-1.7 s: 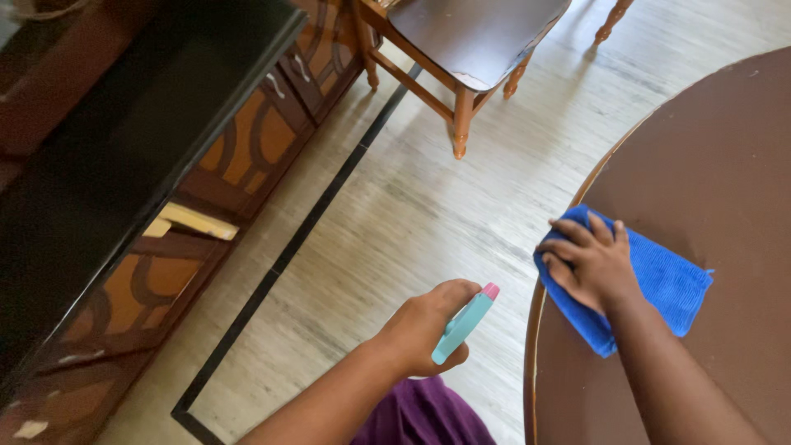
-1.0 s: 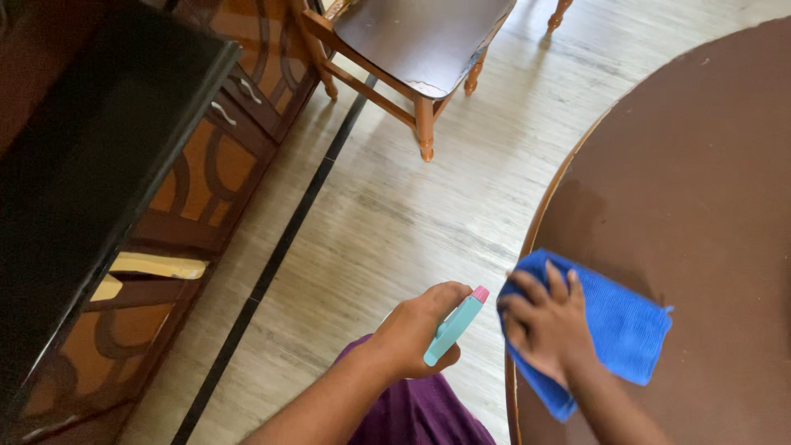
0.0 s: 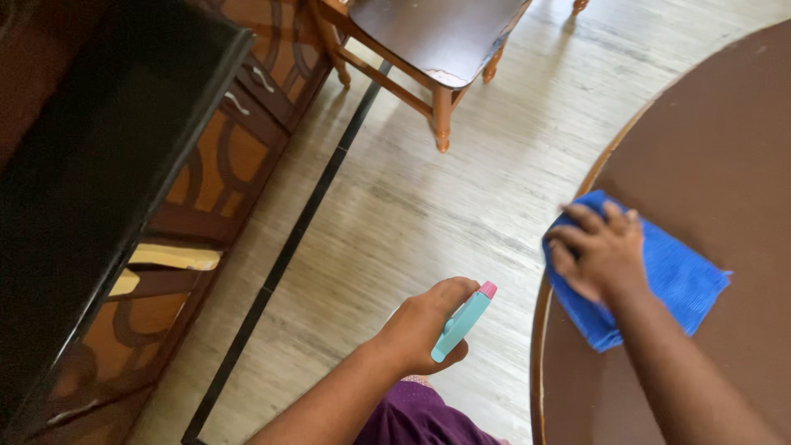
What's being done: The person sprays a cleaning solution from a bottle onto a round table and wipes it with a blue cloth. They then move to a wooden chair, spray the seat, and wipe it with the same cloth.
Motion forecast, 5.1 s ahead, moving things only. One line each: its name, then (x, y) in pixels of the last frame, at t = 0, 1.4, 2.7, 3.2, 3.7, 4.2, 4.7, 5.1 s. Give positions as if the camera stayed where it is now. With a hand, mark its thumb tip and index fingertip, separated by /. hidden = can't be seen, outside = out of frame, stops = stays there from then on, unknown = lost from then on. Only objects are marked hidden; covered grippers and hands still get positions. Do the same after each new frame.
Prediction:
white spray bottle with teal and pink nozzle: (460, 326) (399, 331) (371, 291) (412, 228) (469, 193) (487, 200) (520, 149) (535, 99)
blue cloth: (637, 269) outside outside (574, 386) (605, 266) (582, 316) (595, 289) (638, 213)
left hand: (458, 345)/(475, 289) (401, 349)/(446, 307) (375, 304)/(421, 274) (420, 247)/(460, 212) (460, 207)/(507, 180) (482, 208)/(521, 193) (518, 160)/(558, 145) (529, 108)/(573, 95)
right hand: (554, 250)/(551, 236) outside (512, 435)/(565, 426) (514, 333)/(568, 323) (541, 225)/(600, 207) (513, 285)/(562, 263) (532, 249)/(587, 230) (579, 170)/(638, 161)

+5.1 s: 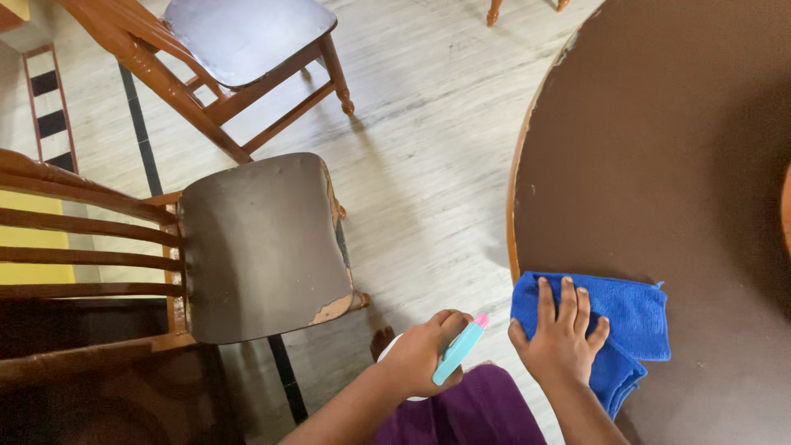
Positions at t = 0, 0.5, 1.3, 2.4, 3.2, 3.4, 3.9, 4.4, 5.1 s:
white spray bottle with teal and pink nozzle: (451, 356) (439, 329) (492, 404) (423, 355) (321, 260) (321, 248) (343, 245) (370, 266) (336, 292)
blue cloth: (593, 331) (576, 208) (634, 417) (593, 332) (631, 271) (640, 300) (616, 324) (648, 323) (645, 305)
left hand: (457, 373)/(471, 321) (444, 348)/(461, 297) (501, 419)/(516, 369) (436, 371)/(441, 316) (337, 271)/(333, 221) (336, 258)/(337, 210) (362, 247)/(366, 198) (392, 264)/(388, 207) (358, 282)/(341, 226)
right hand: (515, 322)/(544, 281) (504, 209)/(532, 166) (562, 437)/(579, 383) (516, 333)/(540, 287) (580, 226)/(625, 221) (603, 266)/(648, 266) (536, 320)/(564, 280) (607, 322)/(670, 295) (602, 301)/(621, 288)

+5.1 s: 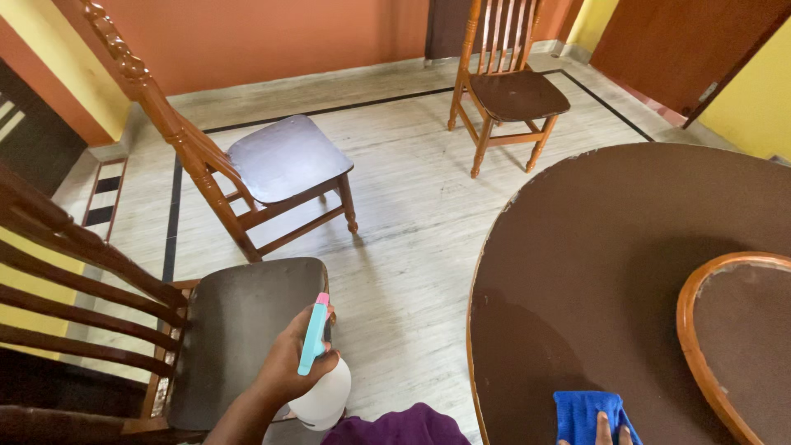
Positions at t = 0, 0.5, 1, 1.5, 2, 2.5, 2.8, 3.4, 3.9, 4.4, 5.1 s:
white spray bottle with teal and pink nozzle: (318, 363) (350, 303) (371, 204) (366, 145) (381, 112) (391, 88) (391, 62) (406, 33) (432, 29) (435, 54) (417, 61)
blue cloth: (592, 417) (587, 399) (545, 303) (537, 191) (530, 148) (535, 115) (527, 92) (516, 88) (517, 118) (509, 147) (495, 166)
left hand: (336, 356)/(331, 309) (362, 293)/(353, 247) (389, 196)/(386, 170) (380, 138)/(378, 114) (393, 106)/(388, 84) (403, 82)/(399, 64) (401, 59)/(397, 41) (414, 33)/(415, 20) (439, 32)/(442, 22) (439, 59)/(439, 50) (421, 66)/(422, 58)
right hand: (557, 413)/(568, 397) (568, 402)/(578, 385) (540, 318)/(558, 285) (526, 205)/(540, 166) (531, 159)/(550, 125) (535, 126)/(546, 97) (527, 101)/(538, 74) (519, 86)/(537, 69) (525, 105)/(543, 107) (524, 137)/(523, 148) (502, 157)/(501, 169)

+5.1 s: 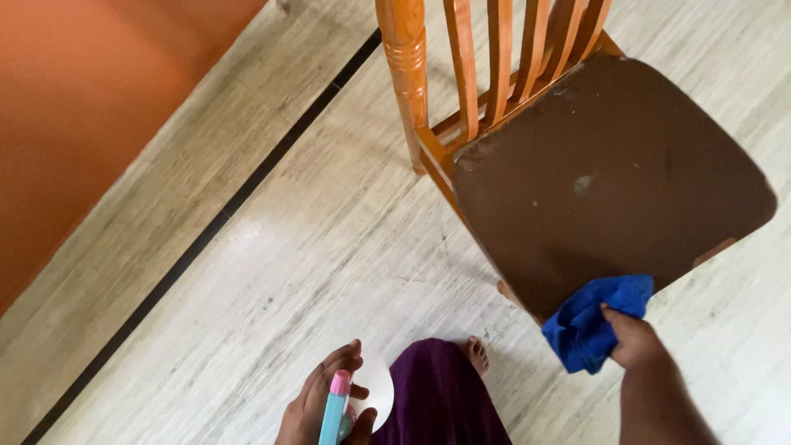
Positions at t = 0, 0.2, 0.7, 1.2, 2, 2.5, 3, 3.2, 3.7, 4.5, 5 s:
white spray bottle with teal and pink nozzle: (353, 399) (310, 419) outside outside outside outside outside outside outside outside outside
blue cloth: (593, 320) (524, 357) (365, 376) (521, 399) (515, 384) (514, 360) outside outside outside outside outside
wooden chair with dark brown seat: (587, 161) (554, 196) (439, 282) (386, 312) (432, 301) (447, 286) (496, 404) (523, 435) outside outside outside
left hand: (374, 401)/(358, 361) (333, 421)/(321, 368) outside/(234, 398) outside/(264, 397) outside/(318, 434) outside outside outside outside outside outside
right hand: (606, 306)/(604, 314) (537, 340)/(531, 344) (377, 373)/(372, 369) (523, 392)/(553, 384) (528, 381)/(559, 385) (530, 360)/(540, 359) outside outside outside outside outside

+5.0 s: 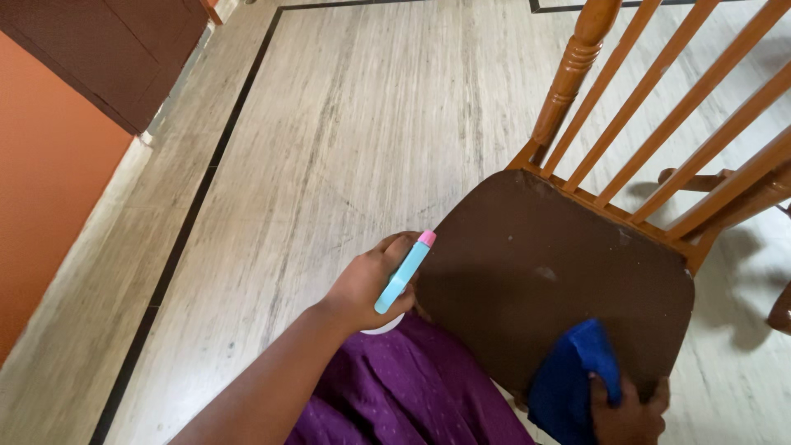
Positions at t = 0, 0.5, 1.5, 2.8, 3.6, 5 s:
white spray bottle with teal and pink nozzle: (399, 281) (408, 276) (411, 271) (439, 298) (467, 289) (400, 176)
blue cloth: (573, 381) (537, 311) (573, 275) (559, 213) (601, 218) (598, 210)
left hand: (409, 289)/(422, 233) (410, 287)/(420, 247) (419, 276)/(413, 238) (454, 303)/(443, 264) (471, 301)/(471, 271) (417, 170)/(388, 153)
right hand: (593, 375)/(619, 374) (548, 300)/(576, 292) (589, 270)/(619, 260) (538, 217)/(551, 199) (575, 220)/(592, 199) (573, 214)/(584, 192)

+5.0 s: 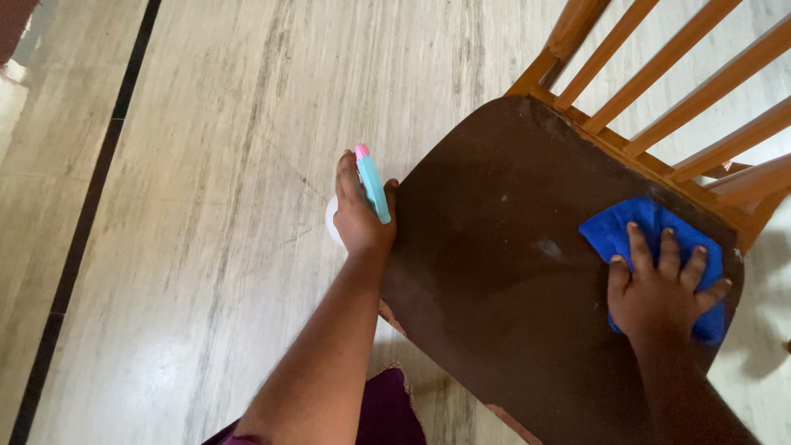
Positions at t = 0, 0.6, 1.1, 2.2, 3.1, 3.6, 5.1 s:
white spray bottle with teal and pink nozzle: (365, 195) (367, 197) (369, 196) (367, 178) stops
blue cloth: (655, 262) (638, 211) (544, 183) (541, 140) (498, 153) (525, 147) (686, 277)
left hand: (392, 185)/(346, 156) (390, 182)/(347, 159) (391, 182)/(349, 159) (387, 166)/(342, 141) stops
right hand: (616, 261)/(636, 228) (602, 198)/(626, 171) (508, 180)/(529, 149) (504, 126)/(515, 94) (462, 144)/(470, 113) (490, 136)/(500, 102) (666, 258)/(692, 226)

